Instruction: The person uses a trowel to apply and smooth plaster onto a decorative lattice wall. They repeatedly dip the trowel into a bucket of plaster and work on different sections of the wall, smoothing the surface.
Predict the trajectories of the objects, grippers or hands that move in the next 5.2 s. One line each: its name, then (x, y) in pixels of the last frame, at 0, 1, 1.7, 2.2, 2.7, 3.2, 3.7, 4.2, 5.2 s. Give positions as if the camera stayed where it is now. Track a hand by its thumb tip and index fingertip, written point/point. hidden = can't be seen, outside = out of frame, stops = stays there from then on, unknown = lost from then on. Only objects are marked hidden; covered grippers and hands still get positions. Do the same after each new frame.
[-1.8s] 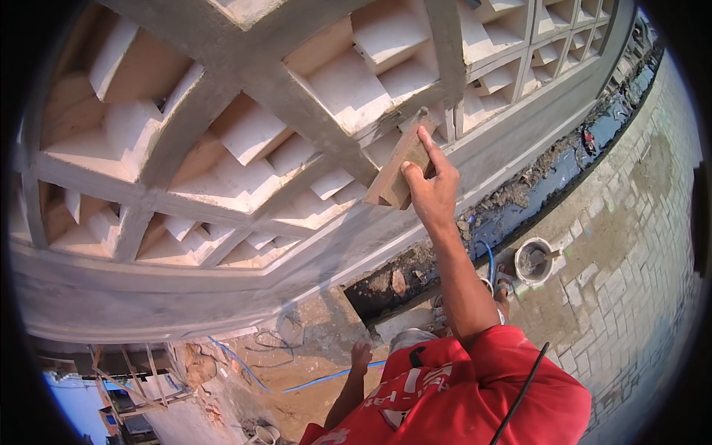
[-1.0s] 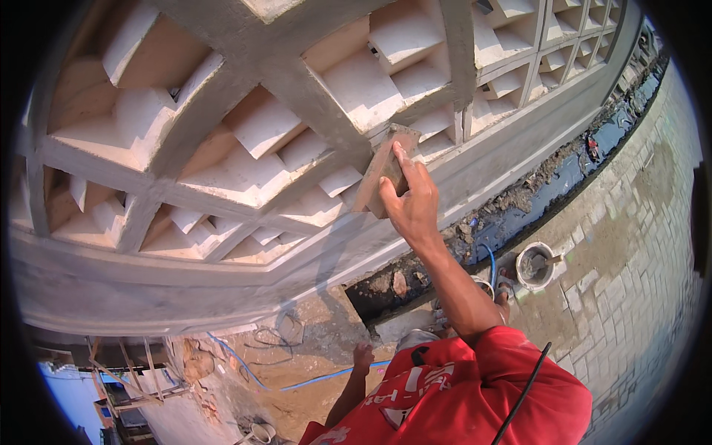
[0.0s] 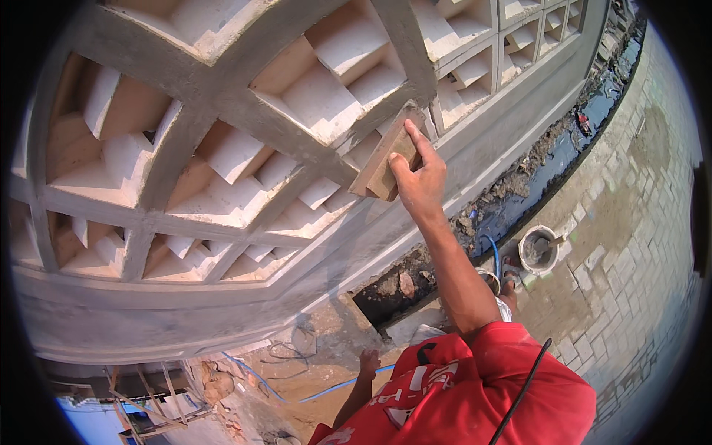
rectangular plastering trowel with wooden handle: (388, 156) (384, 164) (404, 125) (398, 131) (437, 158) (432, 125) (464, 165) (437, 106) (406, 115)
left hand: (377, 349)/(376, 349) (378, 349)/(375, 347) (380, 347)/(378, 348) (383, 352)/(381, 351) (390, 347)/(388, 344) (387, 341)/(387, 341) (391, 341)/(390, 341) (386, 341)/(385, 342) (382, 337)/(378, 334)
right hand: (396, 156)/(407, 123) (394, 165)/(401, 133) (410, 132)/(417, 103) (404, 135)/(410, 105) (446, 154)/(425, 120) (441, 115)/(412, 89) (468, 155)/(455, 136) (442, 122)/(432, 88) (418, 120)/(426, 94)

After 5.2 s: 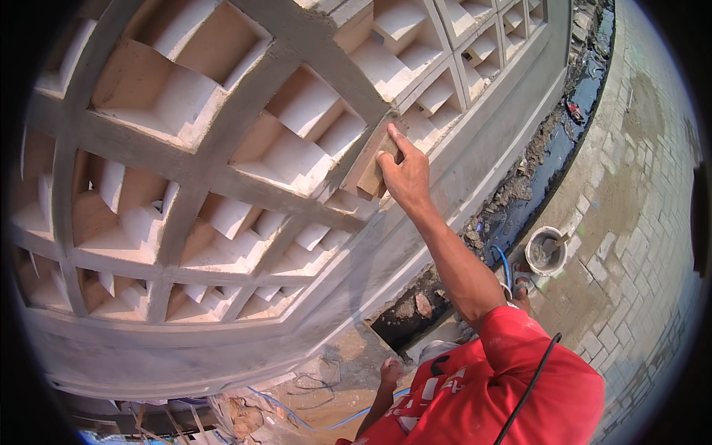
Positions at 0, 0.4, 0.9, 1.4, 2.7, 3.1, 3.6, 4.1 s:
rectangular plastering trowel with wooden handle: (375, 157) (383, 157) (375, 160) (368, 175) (396, 158) (429, 178) (369, 162) (372, 157)
right hand: (386, 160)/(391, 133) (388, 160)/(392, 131) (386, 160)/(393, 132) (375, 179)/(376, 152) (401, 148)/(380, 128) (431, 171)/(420, 144) (383, 158)/(389, 132) (385, 157)/(390, 132)

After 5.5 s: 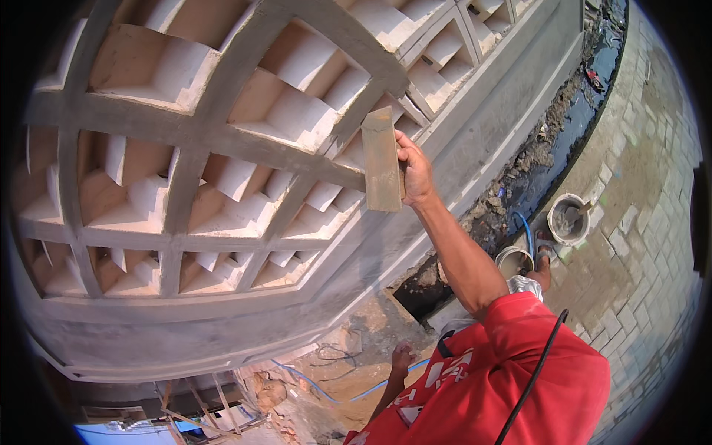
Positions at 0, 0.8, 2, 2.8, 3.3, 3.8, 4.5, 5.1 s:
rectangular plastering trowel with wooden handle: (382, 161) (478, 212) (536, 270) (527, 272) (473, 212) (359, 188) (307, 225) (326, 230)
left hand: (409, 346)/(408, 343) (431, 326)/(430, 325) (512, 337)/(499, 330) (504, 333)/(487, 332) (473, 324)/(461, 322) (417, 350)/(414, 349) (425, 356)/(422, 355) (423, 351)/(421, 350)
right hand: (399, 152)/(382, 129) (488, 199)/(474, 191) (543, 273)/(539, 265) (532, 267)/(525, 268) (487, 209)/(462, 194) (360, 201)/(366, 156) (317, 222)/(326, 186) (334, 231)/(333, 200)

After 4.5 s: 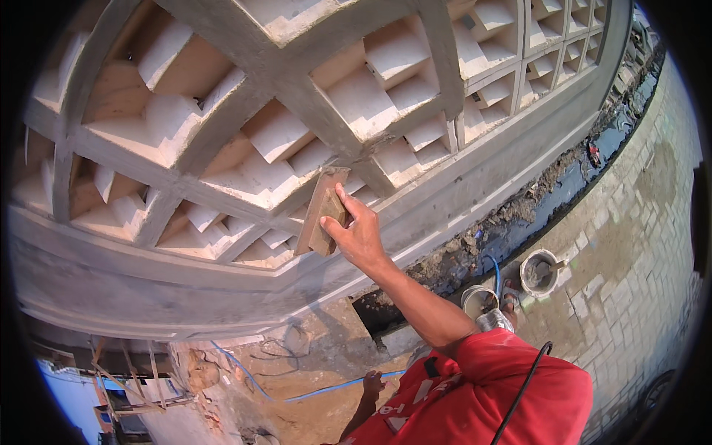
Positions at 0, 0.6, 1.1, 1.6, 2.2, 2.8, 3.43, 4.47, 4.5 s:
rectangular plastering trowel with wooden handle: (323, 211) (340, 222) (414, 173) (424, 194) (381, 190) (457, 133) (473, 139) (482, 118) (484, 114)
left hand: (380, 371)/(377, 370) (379, 366)/(377, 365) (381, 355)/(380, 355) (393, 352)/(391, 349) (377, 351)/(377, 349) (386, 351)/(385, 347) (417, 335)/(414, 332) (434, 323)/(434, 323) (432, 323)/(433, 322)
right hand: (335, 211)/(353, 178) (350, 225)/(354, 194) (429, 172)/(411, 167) (435, 177)/(435, 156) (389, 193)/(397, 164) (462, 142)/(458, 113) (479, 146)/(467, 117) (490, 124)/(474, 98) (487, 117)/(471, 89)

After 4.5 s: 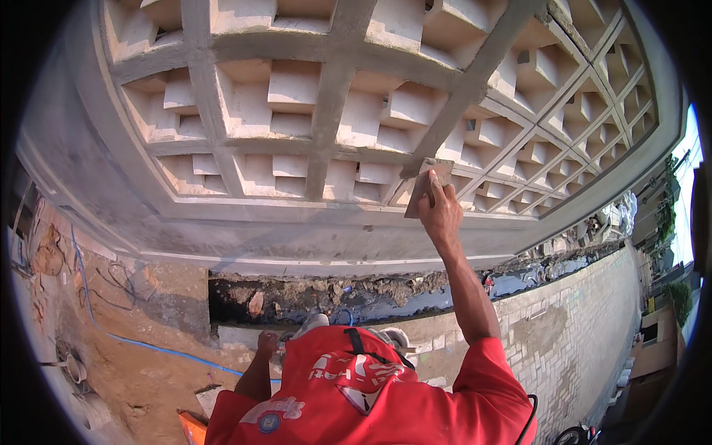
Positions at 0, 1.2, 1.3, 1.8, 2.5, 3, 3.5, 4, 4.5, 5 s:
rectangular plastering trowel with wooden handle: (428, 188) (456, 156) (444, 141) (460, 144) (467, 108) (475, 96) (481, 89) (499, 70) (520, 51) (523, 59)
left hand: (273, 335)/(273, 335) (275, 335)/(273, 336) (271, 335)/(270, 334) (274, 338)/(273, 339) (279, 336)/(275, 336) (283, 328)/(279, 330) stops
right hand: (428, 191)/(433, 165) (450, 168)/(460, 139) (441, 155)/(450, 126) (459, 156)/(472, 125) (467, 125)/(479, 91) (475, 111)/(487, 79) (480, 108)/(491, 76) (498, 83)/(510, 53) (518, 67)/(525, 34) (531, 71)/(535, 39)

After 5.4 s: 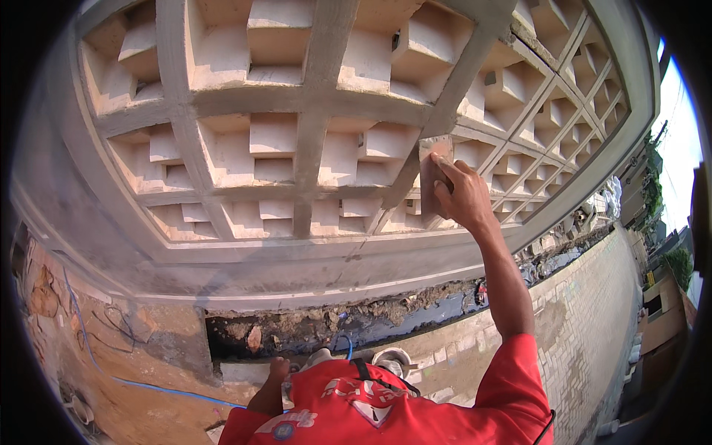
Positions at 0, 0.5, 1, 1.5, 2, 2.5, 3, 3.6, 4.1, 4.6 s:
rectangular plastering trowel with wooden handle: (437, 175) (491, 112) (472, 123) (465, 123) (437, 171) (379, 136) (356, 135) (339, 151) (361, 158) (319, 161)
left hand: (290, 365)/(286, 367) (287, 363)/(282, 363) (288, 376)/(285, 375) (286, 363)/(282, 366) (279, 378)/(277, 371) (265, 370)/(262, 369) (252, 371)/(250, 368) (234, 375)/(232, 373) (230, 368)/(229, 368) (230, 367)/(230, 368)
right hand: (446, 180)/(442, 148) (505, 96)/(489, 77) (484, 106)/(467, 93) (474, 102)/(456, 93) (458, 174)/(456, 137) (377, 147)/(402, 118) (362, 142)/(388, 125) (366, 155)/(389, 135) (381, 158)/(396, 139) (336, 159)/(354, 137)

